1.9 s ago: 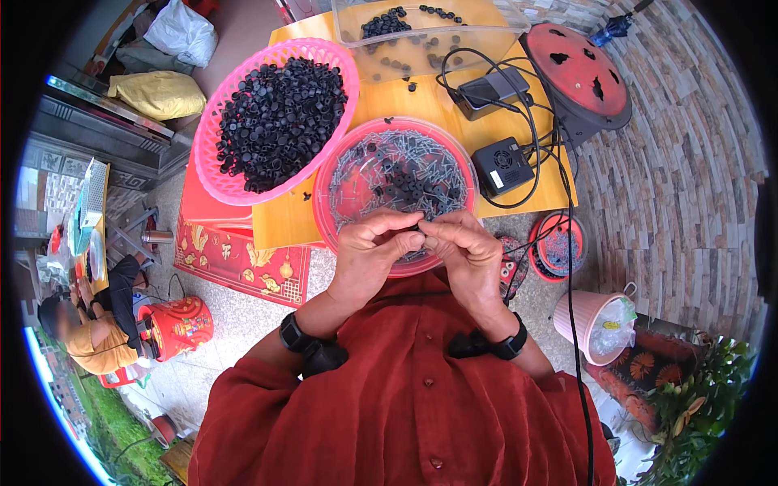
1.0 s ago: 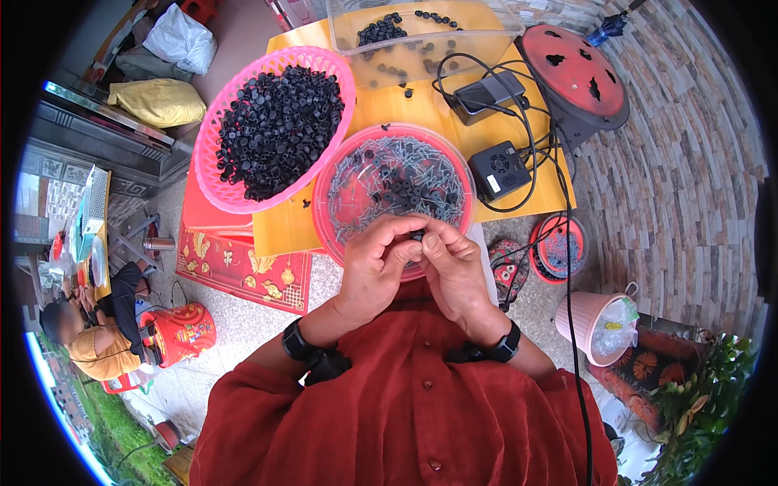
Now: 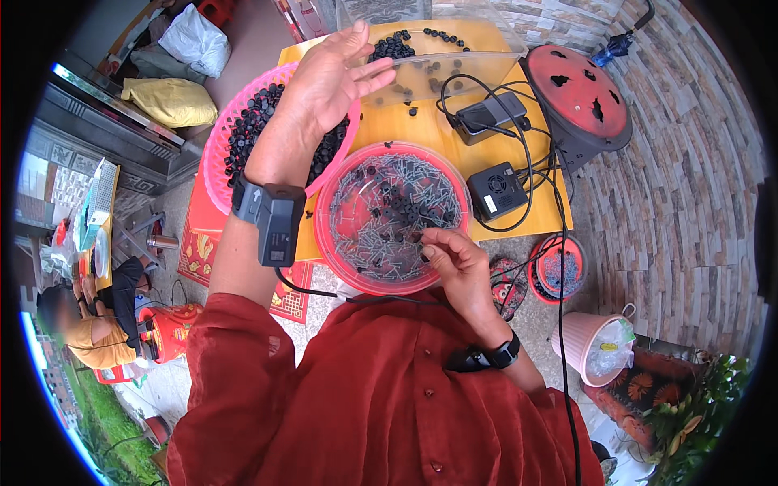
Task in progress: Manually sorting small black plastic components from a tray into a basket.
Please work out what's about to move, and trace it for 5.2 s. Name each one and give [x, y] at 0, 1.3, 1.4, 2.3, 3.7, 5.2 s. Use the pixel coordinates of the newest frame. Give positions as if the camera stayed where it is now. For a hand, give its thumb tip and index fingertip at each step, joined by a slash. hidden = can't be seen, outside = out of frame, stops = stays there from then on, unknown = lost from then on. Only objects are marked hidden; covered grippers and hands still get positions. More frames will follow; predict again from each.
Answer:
small black plastic cap: hidden [373, 221] [373, 222] [399, 237] [400, 235] [400, 244]
left hand: [359, 30]/[365, 42] [370, 223]/[375, 214] [370, 223]/[376, 213] [396, 246]/[399, 230] [399, 246]/[401, 223] [395, 250]/[401, 223]
right hand: [427, 250]/[425, 233] [411, 244]/[415, 236] [412, 246]/[414, 237] [419, 239]/[414, 231] [427, 235]/[429, 220] [419, 251]/[413, 243]

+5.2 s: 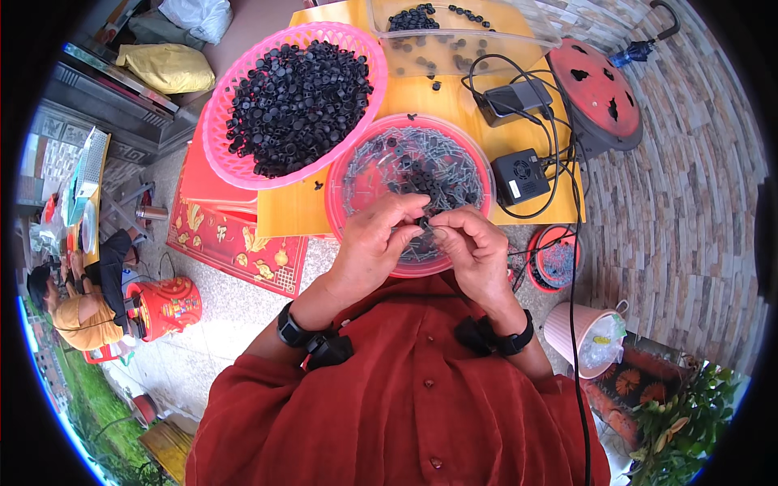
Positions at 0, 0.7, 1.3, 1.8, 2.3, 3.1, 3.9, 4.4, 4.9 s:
small black plastic cap: [421, 222] [395, 242] [397, 243] [402, 211] [391, 211] [414, 226] [429, 221] [445, 218] [446, 228]
left hand: [415, 229]/[425, 200] [415, 236]/[423, 227] [419, 238]/[426, 229] [398, 220]/[402, 205] [392, 222]/[393, 204] [411, 235]/[411, 207] [421, 229]/[424, 214] [349, 142]/[350, 129] [352, 95]/[348, 87]
right hand: [439, 231]/[435, 223] [437, 228]/[434, 219] [431, 237]/[434, 226] [441, 230]/[440, 218] [420, 230]/[419, 224] [428, 223]/[425, 216] [443, 222]/[425, 226] [457, 222]/[449, 215] [456, 233]/[454, 222]

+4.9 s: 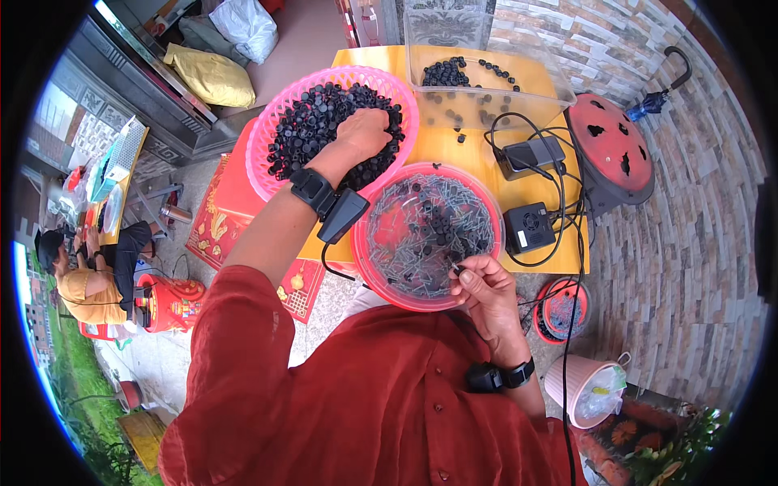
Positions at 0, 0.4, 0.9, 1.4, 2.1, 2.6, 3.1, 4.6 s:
small black plastic cap: [457, 269] [464, 259] [447, 255] [435, 258] [434, 256] [431, 260] [424, 266] [421, 266]
small black plastic cap: hidden [396, 134] [424, 251] [427, 259] [429, 256] [426, 258] stops
left hand: [385, 138]/[382, 130] [393, 144]/[391, 136] [418, 260]/[428, 244] [421, 268]/[434, 250] [426, 270]/[433, 246] [424, 271]/[429, 249] [417, 275]/[421, 251] [416, 276]/[420, 252]
right hand: [466, 274]/[465, 264] [473, 262]/[470, 252] [448, 263]/[454, 250] [439, 266]/[443, 256] [441, 266]/[439, 253] [440, 269]/[443, 256] [429, 275]/[436, 256] [427, 272]/[433, 259]

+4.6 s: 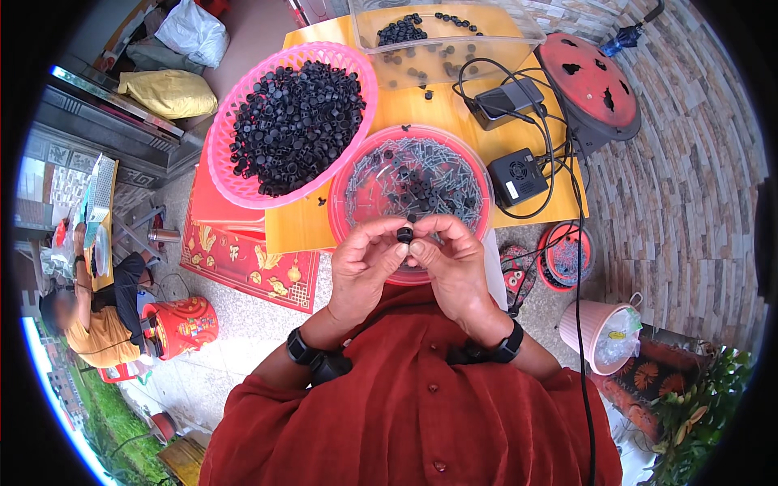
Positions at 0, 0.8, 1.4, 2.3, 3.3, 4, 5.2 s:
small black plastic cap: [406, 238] [407, 235] [414, 235] [424, 234] [418, 237] [416, 239] [410, 249]
small black plastic cap: [405, 232] [402, 233] [408, 234] [416, 235] [411, 237] [410, 238] [406, 250]
left hand: [403, 250]/[402, 224] [395, 242]/[393, 213] [411, 245]/[411, 214] [412, 244]/[420, 221] [400, 239]/[414, 221] [400, 242]/[414, 222] [400, 251]/[410, 235]
right hand: [414, 244]/[418, 228] [418, 252]/[418, 225] [419, 255]/[413, 239] [435, 241]/[431, 229] [429, 245]/[429, 232] [427, 247]/[427, 236] [420, 246]/[418, 242]

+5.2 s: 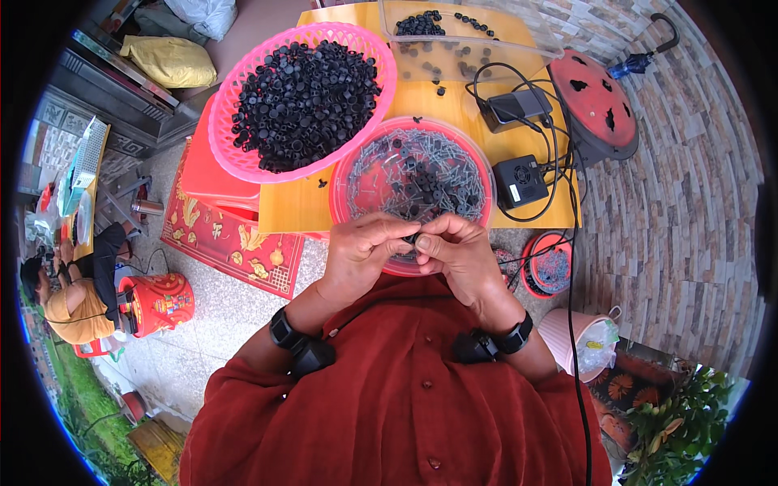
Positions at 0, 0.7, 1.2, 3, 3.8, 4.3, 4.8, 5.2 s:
small black plastic cap: [413, 239] [416, 245] [428, 245] [423, 242] [431, 232] [434, 242] [440, 232] [441, 235]
small black plastic cap: [408, 239] [411, 245] [422, 246] [418, 244] [428, 233] [430, 241] [434, 230] [435, 232]
left hand: [403, 240]/[416, 225] [403, 244]/[417, 230] [416, 248]/[425, 233] [411, 245]/[421, 232] [418, 235]/[424, 223] [418, 242]/[424, 232] [431, 239]/[436, 218] [430, 242]/[438, 222]
right hand: [423, 237]/[421, 234] [424, 241]/[412, 233] [443, 242]/[424, 227] [429, 245]/[429, 241] [421, 241]/[436, 221] [427, 249]/[436, 238] [453, 239]/[442, 228] [446, 244]/[447, 234]

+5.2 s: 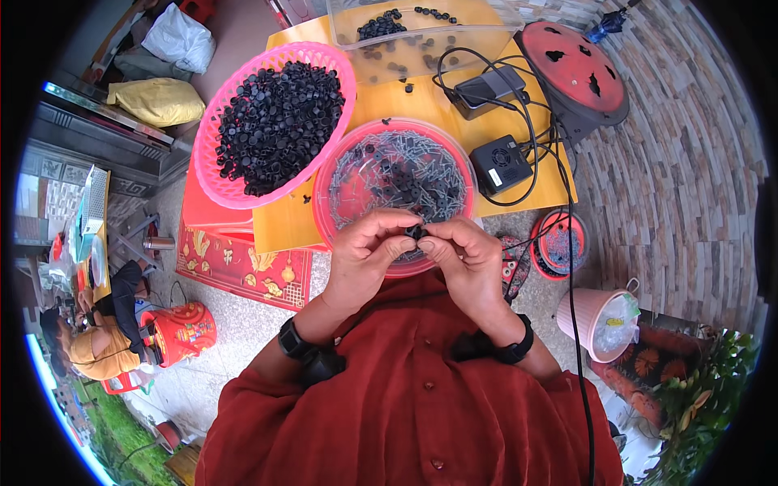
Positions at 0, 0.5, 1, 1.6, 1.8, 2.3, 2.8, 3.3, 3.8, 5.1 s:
left hand: [409, 242]/[414, 221] [402, 250]/[410, 234] [403, 243]/[402, 237] [411, 245]/[421, 223] [411, 245]/[417, 228] [406, 246]/[408, 226] [407, 246]/[411, 224] [407, 248]/[412, 231] [402, 245]/[405, 228] [409, 252]/[416, 227]
right hand: [426, 242]/[425, 232] [418, 254]/[412, 226] [415, 256]/[408, 232] [427, 237]/[417, 232] [426, 240]/[419, 233] [423, 247]/[424, 233] [426, 246]/[428, 232] [428, 244]/[425, 235] [420, 250]/[422, 242] [425, 251]/[424, 240]

